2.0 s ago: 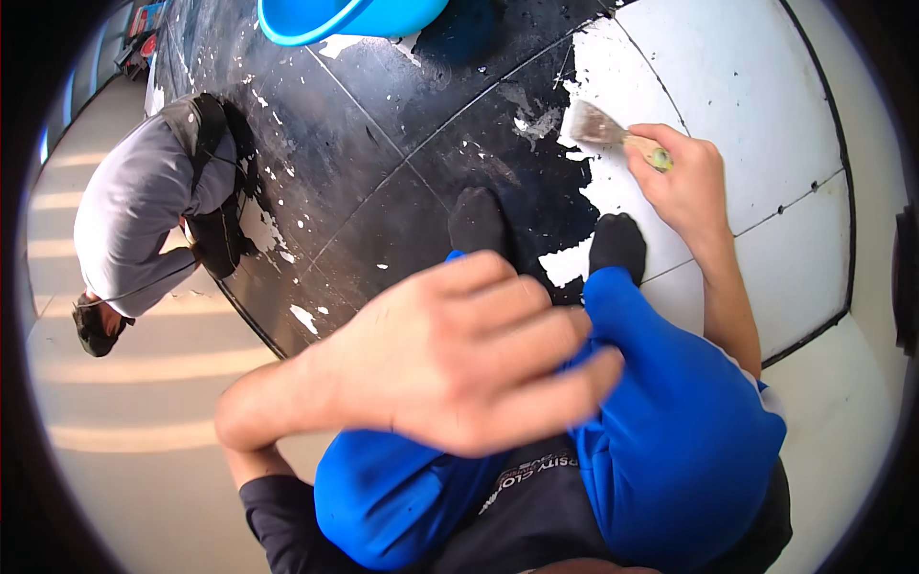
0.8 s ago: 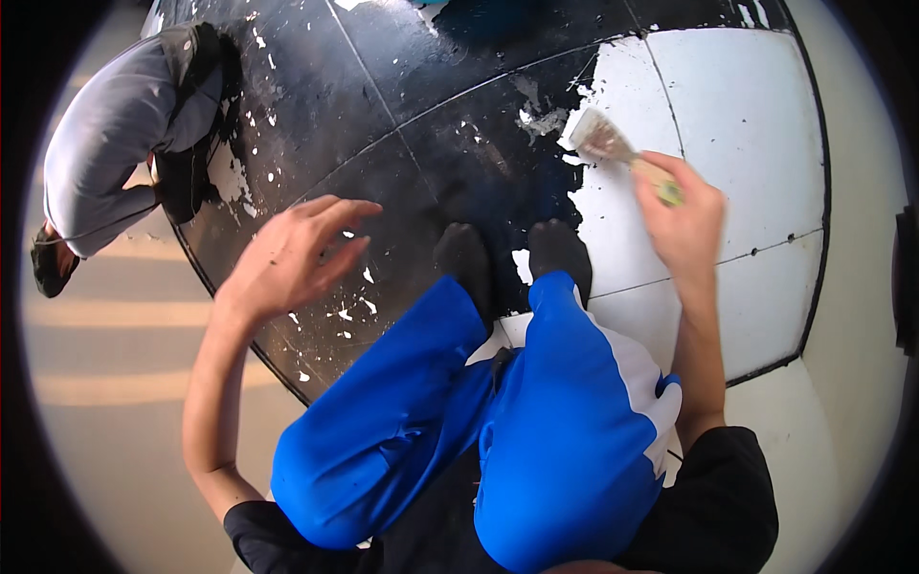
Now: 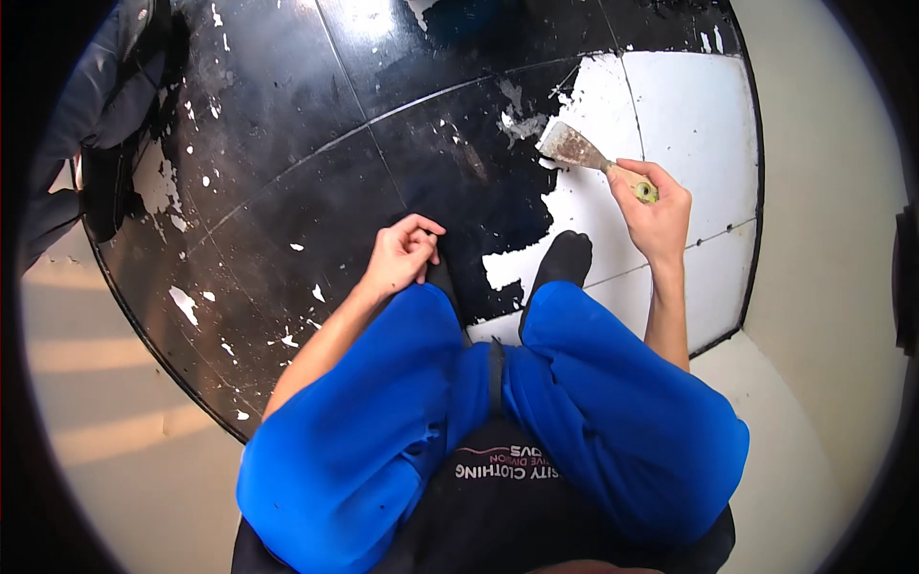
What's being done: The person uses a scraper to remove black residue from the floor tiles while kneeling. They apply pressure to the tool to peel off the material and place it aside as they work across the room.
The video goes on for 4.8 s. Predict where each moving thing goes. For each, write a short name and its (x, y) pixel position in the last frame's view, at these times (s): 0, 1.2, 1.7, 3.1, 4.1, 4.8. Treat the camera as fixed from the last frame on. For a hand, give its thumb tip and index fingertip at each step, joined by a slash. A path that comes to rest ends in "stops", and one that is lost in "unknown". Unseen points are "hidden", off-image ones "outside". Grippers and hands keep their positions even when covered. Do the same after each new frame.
metal scraper with wooden handle: (600, 162) (623, 170) (600, 167) (609, 167) (631, 165) (592, 179)
left hand: (431, 240)/(441, 234) (425, 241)/(430, 240) (426, 232)/(432, 230) (420, 233)/(424, 231) (418, 232)/(423, 229) (533, 207)/(550, 170)
right hand: (615, 176)/(621, 166) (640, 186)/(646, 175) (615, 179)/(622, 169) (620, 181)/(630, 176) (635, 175)/(643, 170) (607, 199)/(610, 181)

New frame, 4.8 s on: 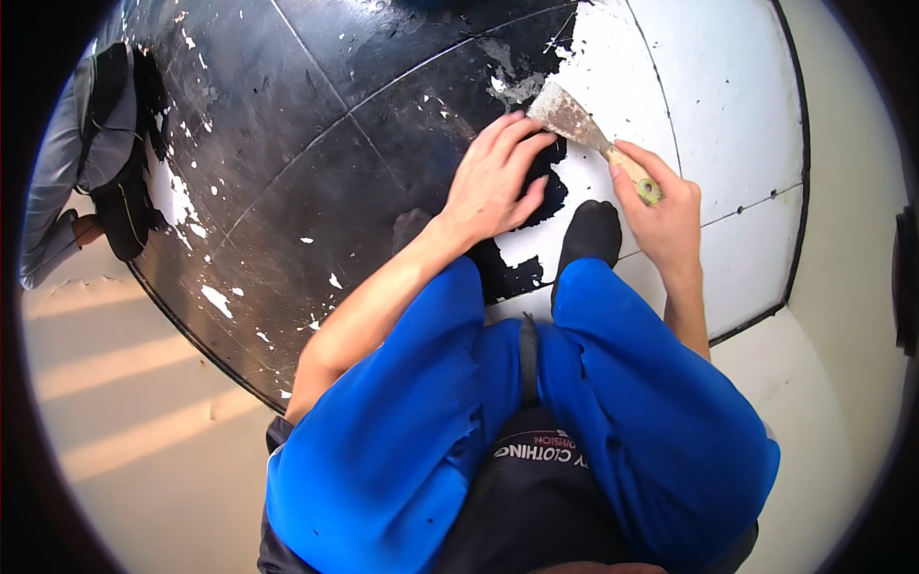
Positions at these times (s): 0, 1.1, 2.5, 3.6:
metal scraper with wooden handle: (600, 145) (584, 192) (566, 173) (561, 189)
left hand: (539, 179)/(551, 137) (597, 193)/(578, 178) (568, 185)/(566, 169) (570, 207)/(565, 186)
right hand: (620, 168)/(622, 145) (585, 248)/(569, 190) (572, 229)/(552, 190) (576, 247)/(555, 211)

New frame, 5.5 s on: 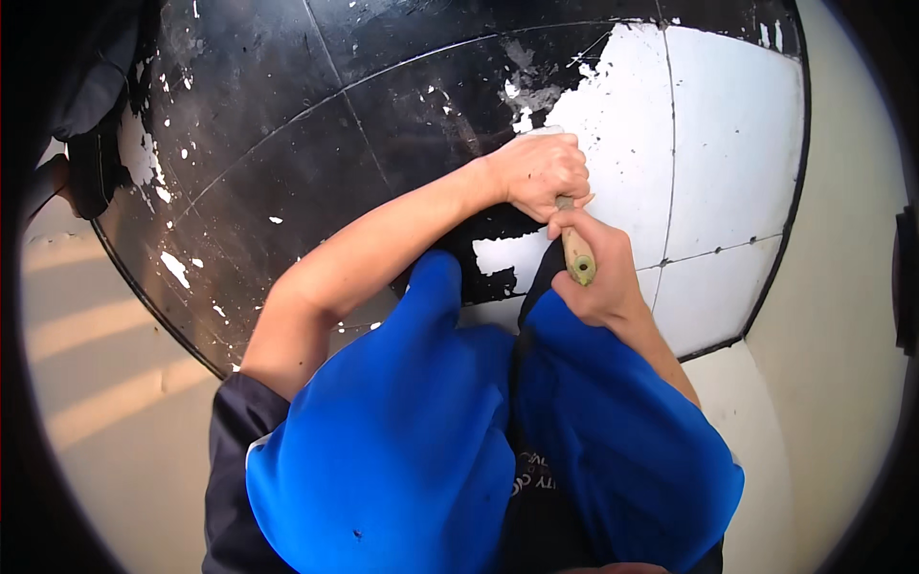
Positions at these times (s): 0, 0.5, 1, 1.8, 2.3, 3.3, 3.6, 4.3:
metal scraper with wooden handle: (566, 207) (573, 126) (600, 113) (557, 145) (511, 220) (567, 64) (560, 68) (572, 61)
left hand: (571, 222)/(564, 196) (575, 146)/(574, 119) (595, 110)/(597, 91) (543, 185)/(560, 140) (501, 191)/(519, 178) (544, 95)/(537, 79) (532, 101)/(525, 89) (527, 89)/(531, 84)
right hand: (568, 266)/(557, 238) (572, 187)/(564, 156) (597, 159)/(582, 120) (551, 198)/(552, 169) (550, 176)/(547, 168) (548, 104)/(554, 77) (555, 112)/(554, 85) (560, 106)/(548, 82)

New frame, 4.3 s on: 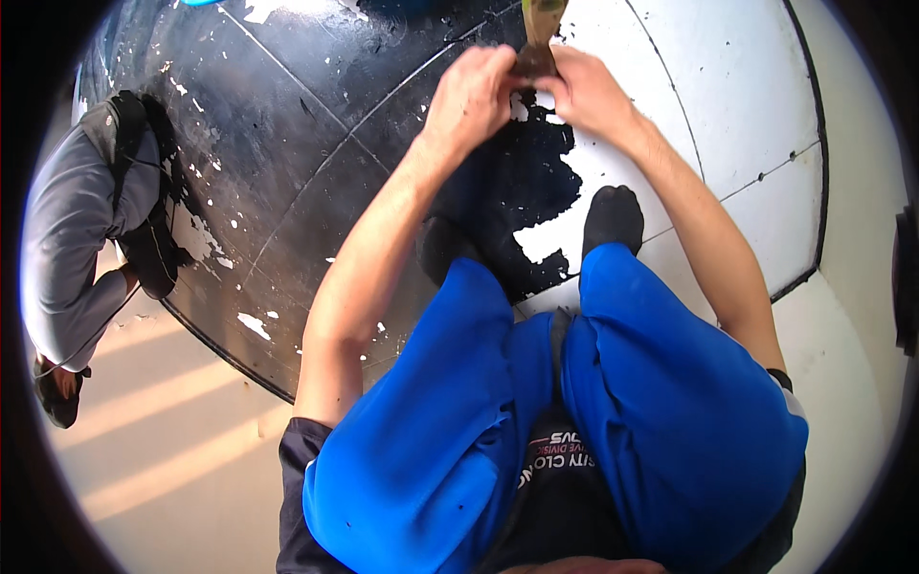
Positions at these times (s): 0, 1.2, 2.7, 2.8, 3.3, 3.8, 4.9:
metal scraper with wooden handle: (538, 36) (606, 87) (611, 124) (609, 121) (610, 111) (616, 117) (603, 57)
left hand: (510, 77)/(509, 71) (663, 124)/(647, 118) (638, 139)/(619, 132) (640, 136)/(615, 130) (642, 138)/(615, 120) (648, 148)/(622, 124) (639, 101)/(624, 77)
right hand: (548, 81)/(526, 64) (673, 74)/(669, 115) (628, 167)/(625, 119) (623, 162)/(624, 113) (621, 138)/(627, 114) (629, 147)/(636, 127) (618, 86)/(624, 67)

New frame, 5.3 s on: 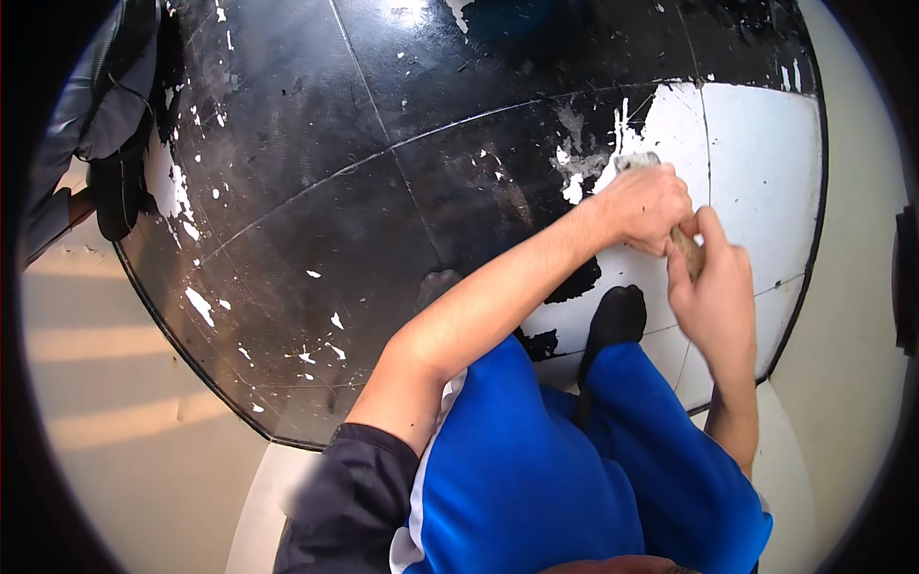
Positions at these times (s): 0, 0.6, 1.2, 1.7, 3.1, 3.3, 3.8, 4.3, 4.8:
metal scraper with wooden handle: (666, 214) (672, 182) (677, 163) (662, 179) (675, 160) (657, 184) (678, 154) (661, 172) (670, 179)
left hand: (675, 249)/(670, 226) (682, 219)/(678, 197) (683, 198)/(674, 175) (671, 212)/(665, 187) (679, 191)/(676, 165) (663, 216)/(661, 192) (676, 183)/(679, 166) (668, 201)/(665, 173) (672, 207)/(671, 182)
right hand: (680, 249)/(689, 226) (687, 216)/(695, 194) (690, 206)/(697, 179) (670, 223)/(677, 189) (686, 189)/(695, 156) (671, 223)/(677, 195) (691, 188)/(697, 159) (675, 207)/(684, 181) (684, 211)/(689, 166)

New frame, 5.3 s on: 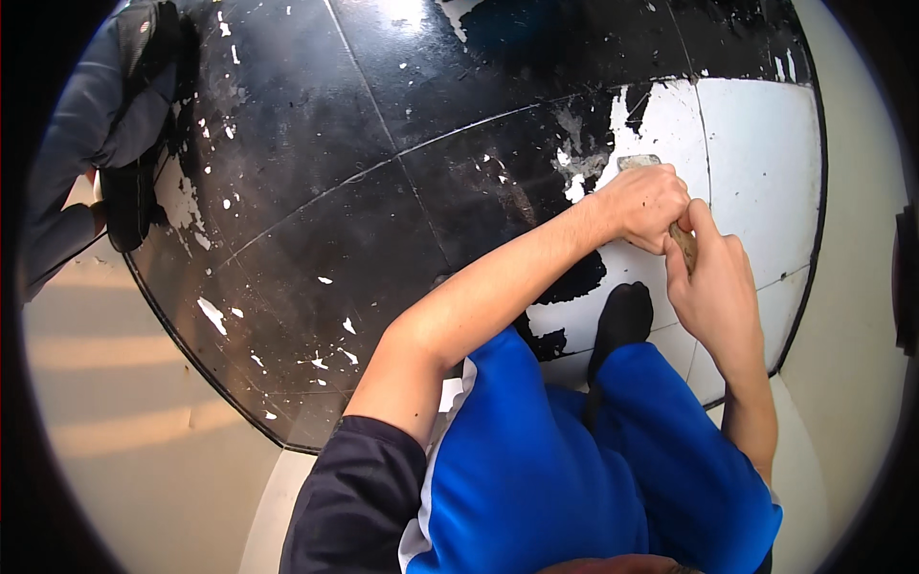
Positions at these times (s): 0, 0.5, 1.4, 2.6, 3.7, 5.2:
metal scraper with wooden handle: (666, 214) (681, 201) (673, 198) (687, 168) (663, 209) (651, 211)
left hand: (669, 244)/(666, 219) (676, 228)/(681, 211) (675, 229)/(669, 206) (700, 186)/(698, 169) (497, 240)/(494, 205) (608, 138)/(626, 136)
right hand: (680, 251)/(682, 218) (691, 234)/(696, 208) (687, 230)/(692, 205) (704, 205)/(713, 186) (649, 199)/(671, 194) (644, 152)/(643, 138)

